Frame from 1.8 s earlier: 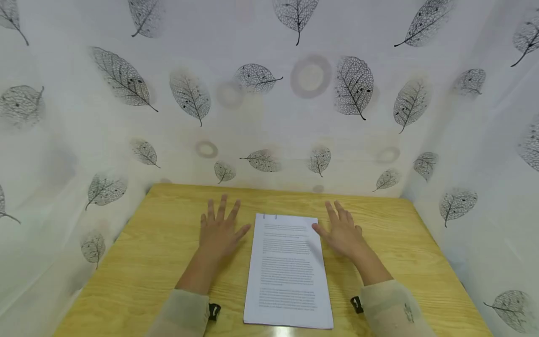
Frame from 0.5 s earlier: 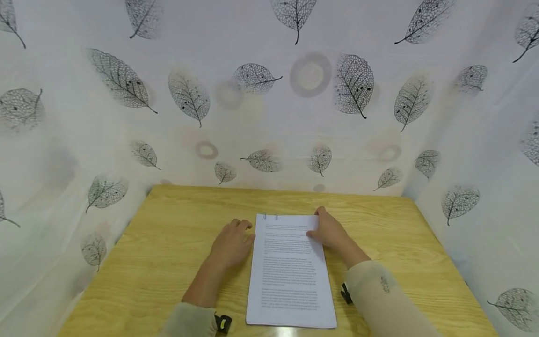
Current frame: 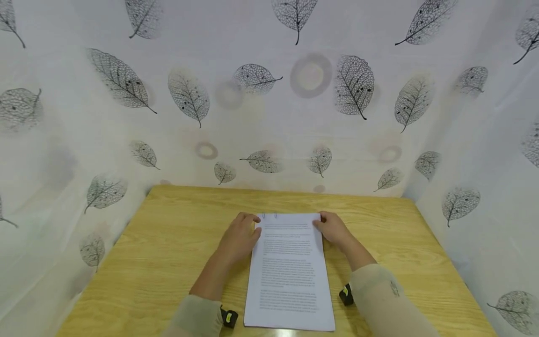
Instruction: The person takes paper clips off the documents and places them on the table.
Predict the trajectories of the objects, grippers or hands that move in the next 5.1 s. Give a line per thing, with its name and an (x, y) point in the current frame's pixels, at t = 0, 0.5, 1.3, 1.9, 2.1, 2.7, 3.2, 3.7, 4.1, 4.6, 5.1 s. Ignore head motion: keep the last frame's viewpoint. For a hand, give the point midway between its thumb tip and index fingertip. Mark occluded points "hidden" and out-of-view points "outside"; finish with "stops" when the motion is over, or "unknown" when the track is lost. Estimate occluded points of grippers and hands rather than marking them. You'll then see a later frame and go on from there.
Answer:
left hand: (260, 225) (255, 211) (264, 217) (264, 220) (263, 220) (262, 223) (260, 226) stops

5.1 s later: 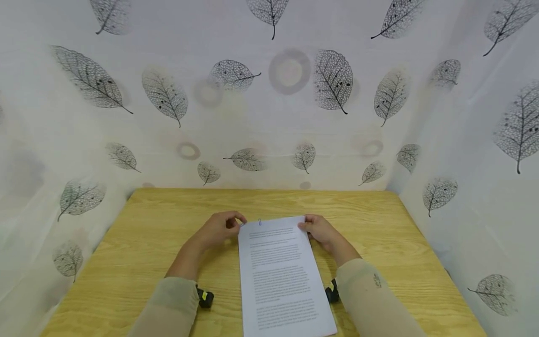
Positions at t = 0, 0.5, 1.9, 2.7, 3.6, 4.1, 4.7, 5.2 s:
small metal paper clip: (242, 224) hidden (230, 221) (225, 223) (223, 226) stops
left hand: (241, 227) (244, 228) (231, 224) (227, 224) (225, 228) (225, 224) (236, 210) (254, 215)

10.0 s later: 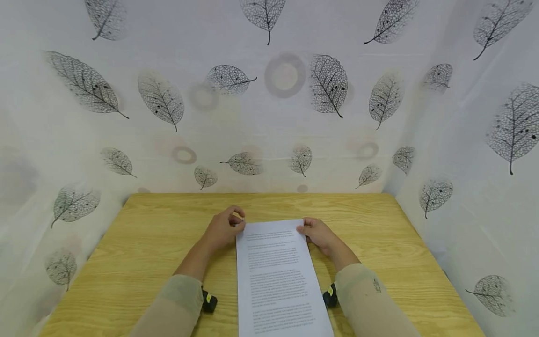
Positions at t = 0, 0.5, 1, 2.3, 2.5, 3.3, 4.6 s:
small metal paper clip: hidden (236, 220) (230, 223) (222, 233) (222, 233) (222, 233) hidden
left hand: (244, 221) (236, 219) (229, 221) (224, 232) (224, 233) (225, 233) (228, 226)

